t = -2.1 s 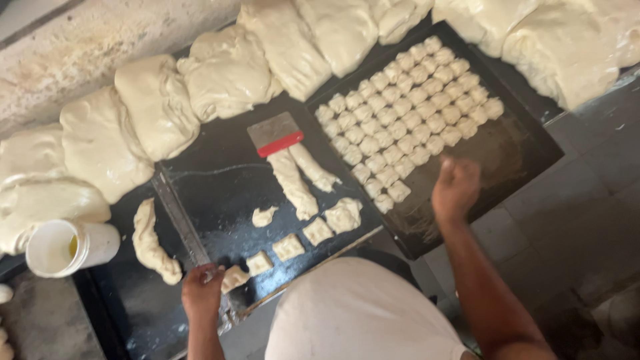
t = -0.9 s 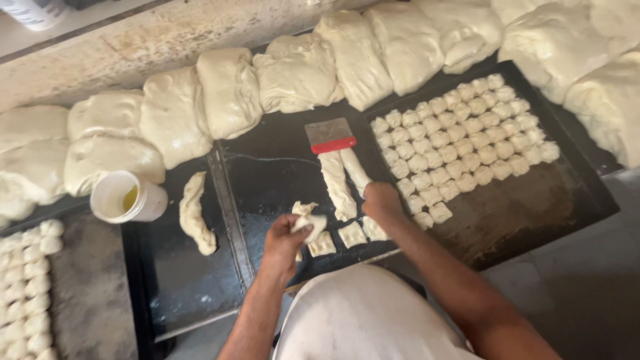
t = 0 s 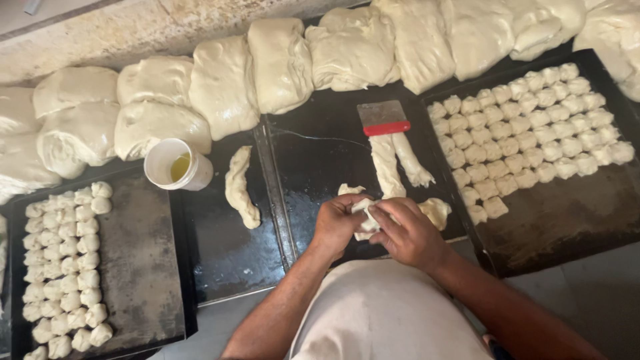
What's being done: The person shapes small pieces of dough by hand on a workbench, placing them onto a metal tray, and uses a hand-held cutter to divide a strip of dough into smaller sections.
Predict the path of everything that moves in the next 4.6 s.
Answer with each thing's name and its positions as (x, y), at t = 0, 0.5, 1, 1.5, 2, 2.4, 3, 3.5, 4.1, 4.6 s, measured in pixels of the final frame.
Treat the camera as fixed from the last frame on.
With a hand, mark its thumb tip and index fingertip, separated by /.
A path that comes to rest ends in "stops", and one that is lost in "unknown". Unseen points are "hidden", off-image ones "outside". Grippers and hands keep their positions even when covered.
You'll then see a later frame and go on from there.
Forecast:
small dough piece: (365, 212) (371, 209) (400, 222) (378, 208) (391, 205) (395, 218) (566, 206) (541, 207) (515, 208) (515, 208)
small dough piece: (332, 237) (332, 237) (332, 237) (332, 237) (332, 237) (331, 236) (331, 235) (349, 223) (355, 216) (379, 214)
left hand: (368, 211)/(373, 199) (389, 208)/(387, 198) (390, 216)/(397, 207) (372, 226)/(373, 186) (390, 213)/(389, 199) (384, 220)/(389, 216) (328, 240)/(314, 226) (348, 225)/(341, 218) (354, 217)/(352, 207) (378, 214)/(376, 201)
right hand: (373, 233)/(373, 213) (390, 209)/(381, 197) (406, 234)/(414, 227) (401, 197)/(397, 197) (406, 225)/(402, 210) (395, 223)/(395, 202) (578, 205)/(588, 204) (513, 179)/(512, 177) (419, 186)/(419, 186) (410, 197)/(409, 187)

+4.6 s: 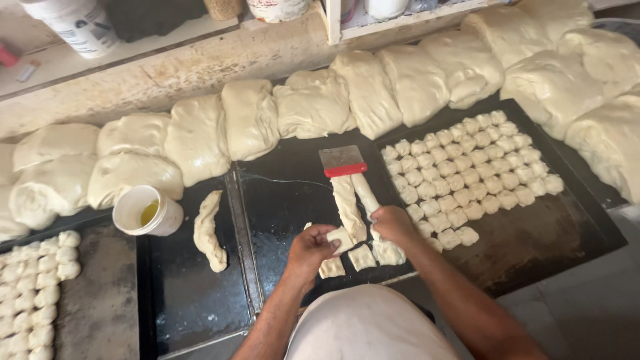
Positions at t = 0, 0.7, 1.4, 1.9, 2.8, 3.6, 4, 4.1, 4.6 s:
small dough piece: (339, 240) (347, 226) (351, 231) (355, 228) (365, 228) (491, 221) stops
small dough piece: (331, 267) (331, 267) (331, 267) (331, 267) (331, 267) (330, 263) (347, 250) (343, 247) (373, 244)
left hand: (339, 240)/(337, 228) (350, 234)/(349, 224) (358, 237)/(345, 214) (356, 241)/(357, 230) (355, 237)/(364, 228) (328, 269)/(319, 261) (336, 256)/(335, 238) (342, 251)/(340, 233) (373, 255)/(371, 244)
right hand: (373, 223)/(372, 214) (355, 231)/(359, 222) (354, 231)/(352, 224) (391, 199)/(383, 198) (372, 237)/(373, 216) (524, 217)/(529, 217) (368, 240)/(360, 237) (352, 240)/(349, 238) (379, 245)/(376, 239)

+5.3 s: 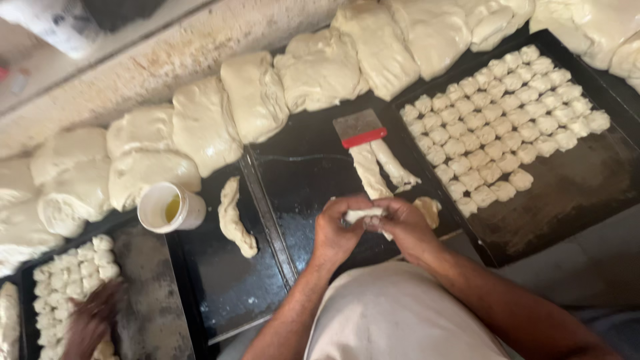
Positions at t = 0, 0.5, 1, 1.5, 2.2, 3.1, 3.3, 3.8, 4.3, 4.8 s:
small dough piece: (364, 214) (374, 218) (391, 211) (380, 209) (565, 161) (533, 175) stops
small dough piece: (381, 229) (381, 229) (381, 229) (381, 229) (381, 229) (384, 233) (386, 247) (382, 230) (370, 219) (381, 221)
left hand: (370, 214)/(363, 195) (366, 221)/(367, 215) (387, 228)/(388, 191) (372, 212)/(379, 200) (337, 223)/(341, 216) (357, 233)/(358, 226) (380, 251)/(374, 225) (389, 231)/(387, 217) (391, 217)/(386, 209) (377, 224)/(381, 213)
right hand: (371, 221)/(368, 210) (409, 281)/(416, 274) (396, 206)/(398, 208) (389, 228)/(383, 214) (564, 175)/(577, 166) (388, 238)/(388, 228) (391, 244)/(389, 237) (393, 239)/(395, 227) (395, 211)/(379, 211) (400, 265)/(403, 267)

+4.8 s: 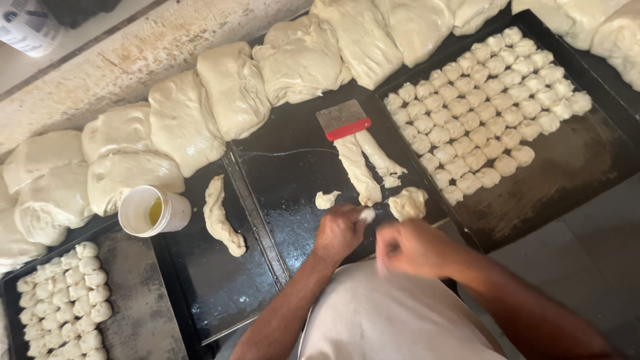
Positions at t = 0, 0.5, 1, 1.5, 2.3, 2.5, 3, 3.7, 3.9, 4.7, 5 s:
small dough piece: (367, 215) (377, 205) (370, 209) (463, 182) (541, 151) stops
rounded dough lump: (408, 204) (408, 204) (408, 204) (408, 204) (409, 204) (392, 211) (368, 228) (389, 210) (367, 207) (397, 204) (404, 230)
left hand: (363, 218)/(367, 207) (375, 222)/(374, 189) (365, 208)/(370, 200) (352, 209)/(356, 201) (367, 209)/(371, 202) (359, 213)/(361, 209) (371, 228)/(370, 216) (388, 213)/(376, 204) (365, 209)/(361, 193) (388, 216)/(387, 196) (373, 214)/(383, 207)
right hand: (385, 262)/(387, 264) (386, 200)/(384, 199) (379, 224)/(374, 214) (464, 188)/(474, 170) (422, 204)/(415, 195) (401, 209)/(398, 201) (381, 227)/(373, 219) (391, 204)/(395, 199) (386, 228)/(377, 211) (387, 211)/(392, 202) (417, 256)/(427, 246)

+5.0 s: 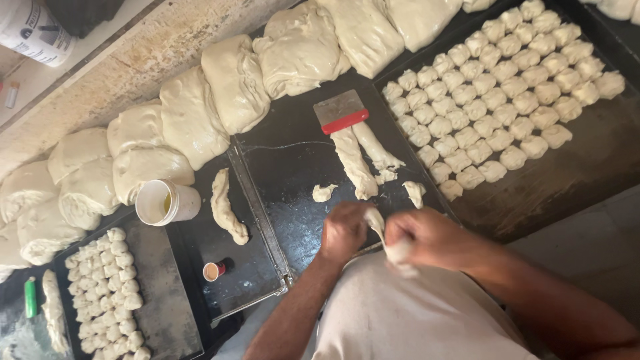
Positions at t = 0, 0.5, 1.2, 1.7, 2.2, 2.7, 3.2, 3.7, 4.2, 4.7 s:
rounded dough lump: (385, 235) (370, 206) (368, 212) (615, 140) (599, 139) (587, 137) stops
small dough piece: (414, 193) (414, 193) (414, 193) (414, 193) (414, 193) (364, 230) (369, 222) (366, 219) (328, 227) (362, 216)
small dough scrap: hidden hidden hidden (378, 208) (378, 208) (378, 208) (347, 220) hidden hidden hidden
left hand: (359, 217)/(368, 210) (361, 225)/(351, 187) (358, 220)/(367, 205) (339, 218)/(342, 211) (344, 216)/(348, 208) (348, 233)/(349, 220) (338, 223)/(334, 216) (365, 226)/(362, 211) (345, 220)/(346, 204) (371, 219)/(366, 203)
right hand: (389, 264)/(401, 254) (376, 197)/(383, 198) (372, 224)/(366, 209) (613, 147)/(637, 138) (549, 139)/(551, 127) (379, 231)/(375, 216) (379, 222)/(374, 214) (373, 214)/(371, 205) (349, 236)/(338, 228) (377, 216)/(370, 208)

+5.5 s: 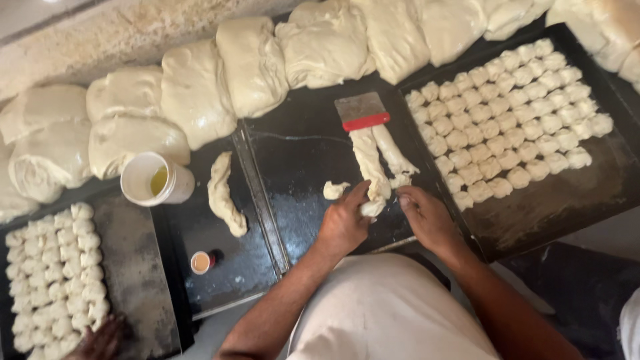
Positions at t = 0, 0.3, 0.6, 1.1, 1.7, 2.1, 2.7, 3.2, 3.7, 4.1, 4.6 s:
dough scraper with red handle: (362, 111) (362, 111) (362, 111) (362, 111) (362, 111) (362, 111) (369, 94) (393, 45) (397, 19) stops
small dough piece: (372, 207) (375, 202) (383, 206) (404, 196) outside outside (593, 129) stops
curled dough scrap: (335, 190) (335, 190) (335, 190) (335, 190) (335, 190) (335, 190) (335, 190) (335, 190) (339, 179) (328, 181) (308, 209)
small dough scrap: (401, 181) (401, 181) (401, 181) (401, 181) (401, 181) (401, 181) (401, 181) (401, 181) (406, 190) (410, 198) (414, 207)
left hand: (369, 218)/(369, 182) (372, 211)/(369, 192) (374, 208)/(378, 196) (344, 211)/(346, 195) (342, 208)/(345, 202) (341, 205)/(344, 196) (303, 214)/(304, 207) (313, 211)/(314, 207) (343, 183)/(329, 183) (333, 187)/(319, 185) (322, 209)/(312, 212)
right hand: (406, 191)/(404, 187) (384, 199)/(386, 194) (389, 222)/(383, 209) (401, 206)/(404, 186) outside (628, 129)/(616, 133) (366, 111)/(360, 92) (400, 20)/(402, 10) (396, 165)/(392, 157) (391, 177)/(382, 166) (428, 196)/(418, 194)

